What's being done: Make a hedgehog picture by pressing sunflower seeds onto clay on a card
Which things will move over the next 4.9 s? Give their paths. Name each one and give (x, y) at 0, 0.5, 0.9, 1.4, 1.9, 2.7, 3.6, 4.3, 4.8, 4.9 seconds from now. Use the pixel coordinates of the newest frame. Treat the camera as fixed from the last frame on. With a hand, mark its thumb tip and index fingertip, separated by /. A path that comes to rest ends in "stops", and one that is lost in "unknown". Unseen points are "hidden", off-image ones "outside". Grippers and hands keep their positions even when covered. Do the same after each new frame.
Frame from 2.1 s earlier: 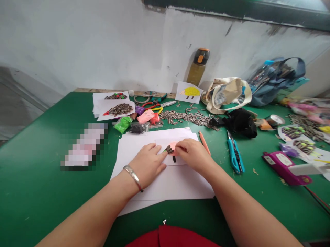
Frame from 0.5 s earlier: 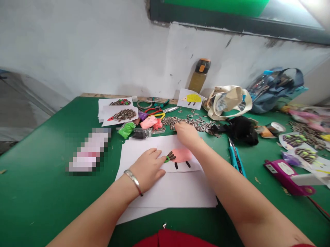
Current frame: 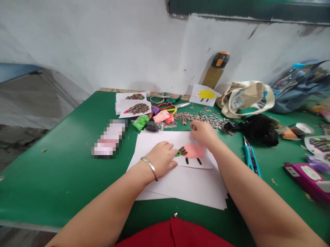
striped sunflower seed: hidden (195, 140) (191, 135) (191, 136) (188, 140) (186, 142) (184, 144) stops
left hand: (175, 163)/(175, 158) (176, 164)/(174, 158) (177, 163)/(175, 156) (177, 162)/(176, 155) (177, 162)/(176, 155) (180, 162)/(179, 151) stops
right hand: (195, 131)/(190, 128) (197, 139)/(195, 137) (193, 136)/(193, 134) (194, 136)/(192, 134) (192, 139)/(190, 140) (190, 142)/(185, 142) (188, 142)/(183, 144) stops

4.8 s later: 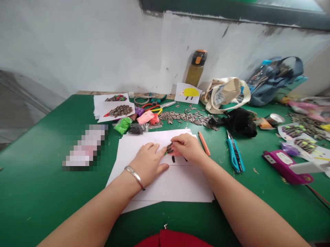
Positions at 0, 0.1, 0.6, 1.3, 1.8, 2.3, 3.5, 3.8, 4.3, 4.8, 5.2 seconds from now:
striped sunflower seed: hidden hidden hidden hidden hidden hidden hidden hidden (177, 141) (173, 145) (172, 147)
right hand: (175, 142)/(169, 144) (174, 143)/(168, 144) (173, 143)/(169, 147) (175, 142)/(172, 146) (174, 142)/(171, 147) (174, 142)/(172, 147) (183, 119)/(180, 120) (184, 119)/(181, 119) (179, 137)/(179, 141) (179, 143)/(174, 147) (176, 143)/(176, 150)

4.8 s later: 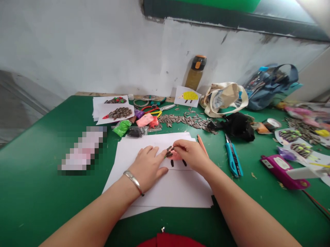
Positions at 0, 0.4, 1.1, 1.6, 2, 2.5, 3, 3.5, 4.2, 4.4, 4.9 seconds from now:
right hand: (178, 147)/(173, 151) (175, 147)/(175, 153) (174, 148)/(175, 154) (172, 148)/(173, 155) (175, 147)/(175, 153) (175, 148)/(175, 155) (175, 148)/(176, 155) (175, 148)/(176, 156) (175, 149)/(176, 156) (175, 149)/(176, 156) (177, 146)/(171, 148)

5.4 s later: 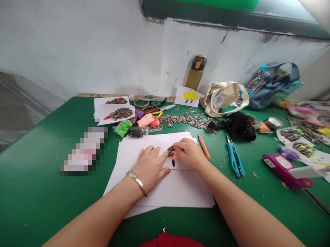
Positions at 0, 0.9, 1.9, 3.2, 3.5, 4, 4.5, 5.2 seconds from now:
left hand: (168, 169)/(168, 153) (168, 168)/(168, 153) (166, 167)/(166, 156) (168, 166)/(168, 157) (169, 166)/(168, 160) (168, 168)/(168, 159) (168, 169)/(166, 163) (168, 169)/(166, 163)
right hand: (177, 146)/(172, 148) (174, 149)/(169, 151) (174, 149)/(168, 151) (175, 150)/(168, 152) (175, 151)/(168, 152) (175, 150)/(168, 151) (181, 149)/(178, 156) (174, 153)/(175, 160)

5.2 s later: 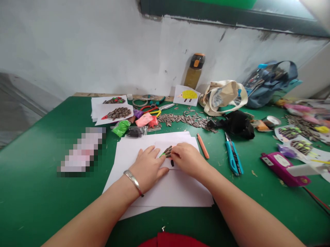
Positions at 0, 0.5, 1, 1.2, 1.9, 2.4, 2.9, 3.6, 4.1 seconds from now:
striped sunflower seed: hidden hidden hidden hidden hidden hidden (178, 146) (172, 151) (172, 151)
left hand: (167, 168)/(165, 162) (167, 169)/(166, 162) (168, 169)/(166, 163) (168, 170)/(167, 161) (167, 170)/(165, 161) (167, 170)/(165, 161) (167, 170)/(168, 158) stops
right hand: (173, 153)/(174, 159) (174, 153)/(174, 159) (179, 150)/(179, 157) (176, 152)/(177, 160) (172, 126)/(168, 129) (168, 124)/(166, 127) (182, 144)/(178, 146) (177, 149)/(172, 153) (174, 149)/(173, 155)

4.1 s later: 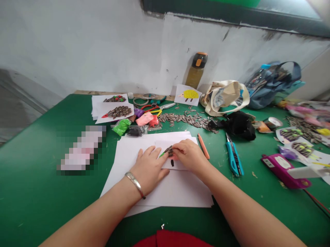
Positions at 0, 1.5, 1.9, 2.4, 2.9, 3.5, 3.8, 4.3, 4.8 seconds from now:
striped sunflower seed: hidden hidden hidden hidden hidden hidden (173, 133) (175, 152) (173, 151)
right hand: (175, 149)/(173, 155) (177, 151)/(177, 159) (180, 149)/(182, 158) (180, 149)/(181, 159) (171, 123)/(167, 126) (162, 125)/(159, 126) (175, 131)/(172, 132) (180, 150)/(174, 155) (177, 151)/(173, 156)

